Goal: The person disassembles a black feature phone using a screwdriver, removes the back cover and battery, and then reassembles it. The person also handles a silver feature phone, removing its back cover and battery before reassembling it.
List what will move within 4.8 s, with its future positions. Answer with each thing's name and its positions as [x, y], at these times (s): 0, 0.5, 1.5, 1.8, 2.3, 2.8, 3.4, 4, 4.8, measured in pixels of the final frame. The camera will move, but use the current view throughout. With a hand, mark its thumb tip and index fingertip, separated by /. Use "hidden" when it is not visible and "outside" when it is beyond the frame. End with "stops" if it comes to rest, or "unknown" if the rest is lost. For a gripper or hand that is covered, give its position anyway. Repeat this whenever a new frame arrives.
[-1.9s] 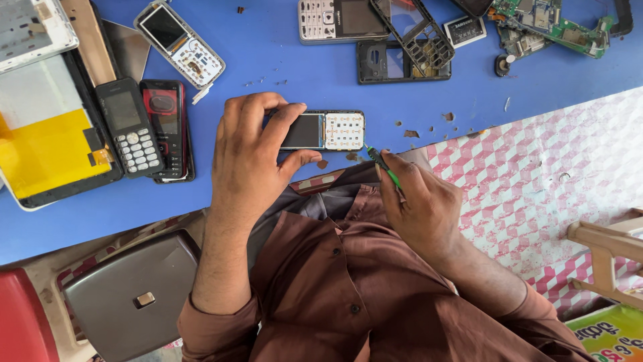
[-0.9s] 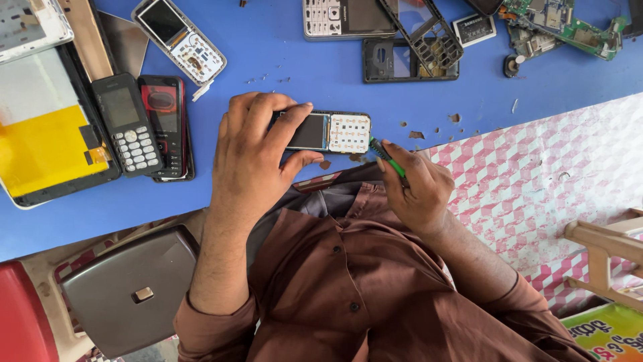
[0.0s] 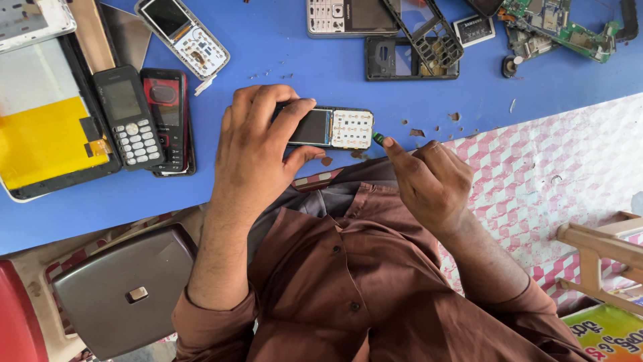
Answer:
green and black screwdriver: [383, 142] [405, 149] [393, 160] [389, 174] [388, 179] [375, 179] [370, 169] [386, 118] [397, 39]
phone circuit board with screen and white keypad: [327, 128] [325, 130] [324, 137] [331, 139] [339, 145] [322, 140] [223, 97] [295, 152] [392, 102]
black phone housing frame: [328, 109] [328, 110] [331, 119] [337, 121] [336, 123] [302, 130] stops
left hand: [322, 157]/[310, 104] [322, 156]/[311, 104] [304, 160]/[324, 113] [310, 158]/[330, 108] [341, 172]/[353, 125] [309, 133]/[327, 111] [214, 106]/[204, 95] [289, 173]/[285, 166] [282, 128]/[274, 114]
right hand: [398, 151]/[387, 138] [395, 152]/[399, 134] [391, 163]/[398, 149] [385, 175]/[387, 158] [381, 178]/[386, 163] [375, 179]/[379, 164] [372, 173]/[374, 157] [380, 146]/[361, 138] [388, 69]/[366, 75]

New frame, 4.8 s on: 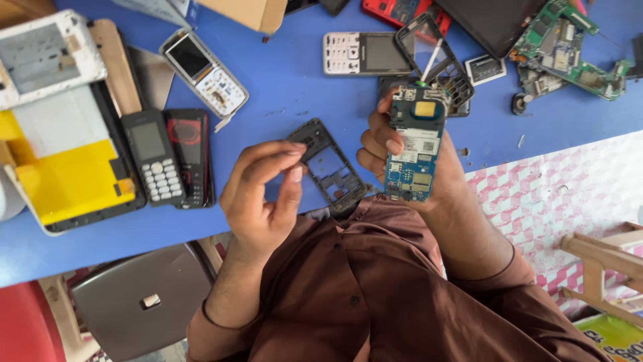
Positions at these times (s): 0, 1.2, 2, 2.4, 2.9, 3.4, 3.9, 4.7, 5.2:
green and black screwdriver: [423, 80] [408, 84] [444, 178] [413, 210] [453, 197] [480, 230] [415, 188] [393, 181] [390, 184]
phone circuit board with screen and white keypad: [415, 144] [397, 143] [405, 206] [365, 240] [294, 225] [307, 188] [306, 178] [317, 176] [320, 179]
left hand: [298, 164]/[291, 152] [307, 154]/[300, 142] [376, 262]/[351, 211] [349, 233]/[338, 207] [267, 226]/[243, 195] [279, 178]/[260, 149] [276, 168]/[260, 138] [299, 165]/[283, 139] [305, 164]/[294, 139]
right hand: [412, 109]/[389, 115] [423, 116]/[367, 114] [414, 175]/[408, 169] [389, 209]/[380, 200] [452, 215]/[454, 182] [497, 278]/[462, 226] [362, 201]/[376, 187] [349, 210]/[356, 186] [343, 224]/[353, 190]

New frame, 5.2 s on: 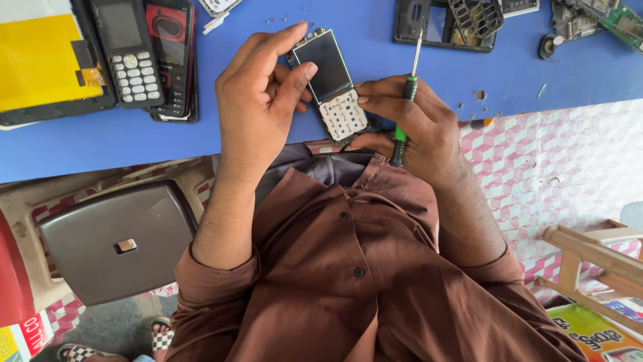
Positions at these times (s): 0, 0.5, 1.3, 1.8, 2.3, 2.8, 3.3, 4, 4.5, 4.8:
green and black screwdriver: [408, 99] [414, 95] [418, 86] [412, 94] [407, 102] [409, 102] [406, 104] [408, 102] [407, 81] [406, 81]
phone circuit board with screen and white keypad: [330, 85] [327, 95] [309, 80] [323, 86] [323, 87] [325, 87] stops
black phone housing frame: [347, 137] [347, 137] [347, 137] [347, 137] [347, 137] [346, 104] [345, 108] [347, 99] [327, 82] [327, 79]
left hand: [315, 65]/[307, 27] [309, 78]/[297, 41] [276, 65]/[265, 39] [300, 63]/[285, 47] [303, 69]/[288, 34] [305, 65]/[294, 38] [306, 64]/[295, 43] [310, 65]/[295, 44] stops
right hand: [348, 146]/[366, 100] [354, 144]/[373, 96] [368, 131]/[378, 85] [355, 139]/[371, 97] [350, 146]/[369, 101] [348, 140]/[371, 101] [344, 155]/[366, 100] [347, 146]/[365, 100] [351, 124]/[369, 91] [350, 125]/[368, 89]

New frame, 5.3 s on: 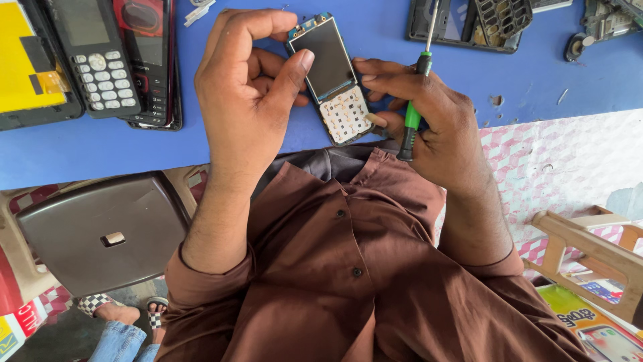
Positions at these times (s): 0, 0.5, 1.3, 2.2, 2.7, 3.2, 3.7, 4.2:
green and black screwdriver: [420, 78] [421, 81] [418, 82] [441, 52] [428, 53] [436, 59] [454, 50] [459, 65]
phone circuit board with screen and white keypad: [330, 80] [332, 80] [333, 80] [366, 61] [367, 68] [370, 78] [383, 82] [397, 80]
black phone housing frame: [334, 83] [337, 82] [334, 78] [369, 46] [370, 57] [373, 75] [384, 82] [393, 82]
left hand: [307, 52]/[289, 24] [311, 56]/[294, 31] [319, 60]/[296, 29] [365, 64]/[344, 4] [360, 62]/[344, 17] [363, 76]/[352, 31] [389, 95]/[379, 28] [392, 113]/[402, 59]
right hand: [366, 115]/[374, 84] [361, 124]/[371, 86] [356, 125]/[370, 85] [377, 66]/[403, 42] [372, 65]/[393, 37] [378, 71]/[405, 58] [399, 60]/[414, 49] [423, 88]/[423, 53]

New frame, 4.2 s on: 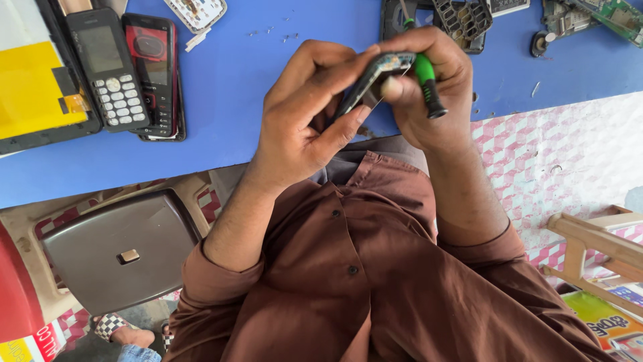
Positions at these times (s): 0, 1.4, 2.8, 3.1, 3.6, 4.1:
green and black screwdriver: [422, 64] [456, 48] [452, 71] [453, 68] [444, 72] [452, 78]
phone circuit board with screen and white keypad: [370, 82] [382, 63] [371, 73] [373, 73] [357, 66] [360, 71]
black phone housing frame: [362, 82] [381, 59] [370, 65] [372, 67] [357, 61] [360, 63]
left hand: [369, 111]/[368, 63] [350, 84]/[333, 32] [329, 76]/[328, 54] [331, 78]/[330, 59] [310, 65]/[314, 52] [314, 66]/[316, 54]
right hand: [393, 87]/[392, 58] [420, 43]/[423, 22] [437, 61]/[421, 37] [428, 52]/[418, 44] [396, 80]/[416, 17] [425, 69]/[416, 29]

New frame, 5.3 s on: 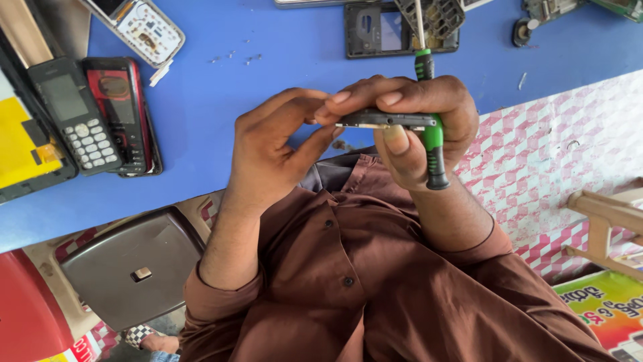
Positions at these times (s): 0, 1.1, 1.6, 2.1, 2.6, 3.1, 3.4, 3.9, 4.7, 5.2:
green and black screwdriver: [429, 111] [419, 94] [414, 89] [413, 82] [412, 90] [409, 90] [401, 81] [394, 76] [401, 86] [403, 79]
phone circuit board with screen and white keypad: [384, 125] [384, 138] [384, 130] [383, 121] [380, 129] [378, 127] [366, 117] [364, 107] [369, 118] [358, 115]
black phone housing frame: [384, 118] [384, 132] [384, 124] [383, 114] [380, 123] [378, 121] [371, 103] [368, 91] [371, 107] [361, 107]
left hand: [338, 125]/[330, 109] [337, 138]/[333, 125] [341, 141]/[337, 131] [340, 140]/[336, 135] [338, 138]/[333, 131] [337, 139]/[335, 125] [348, 140]/[338, 121] [346, 133]/[338, 126] [345, 134]/[334, 127] [343, 131]/[333, 123]
right hand: [397, 134]/[398, 99] [382, 136]/[386, 110] [376, 130]/[381, 103] [379, 129]/[386, 96] [374, 139]/[380, 107] [374, 132]/[373, 104] [376, 115]/[368, 87] [374, 106]/[364, 86] [363, 127]/[365, 89] [360, 104]/[363, 63]

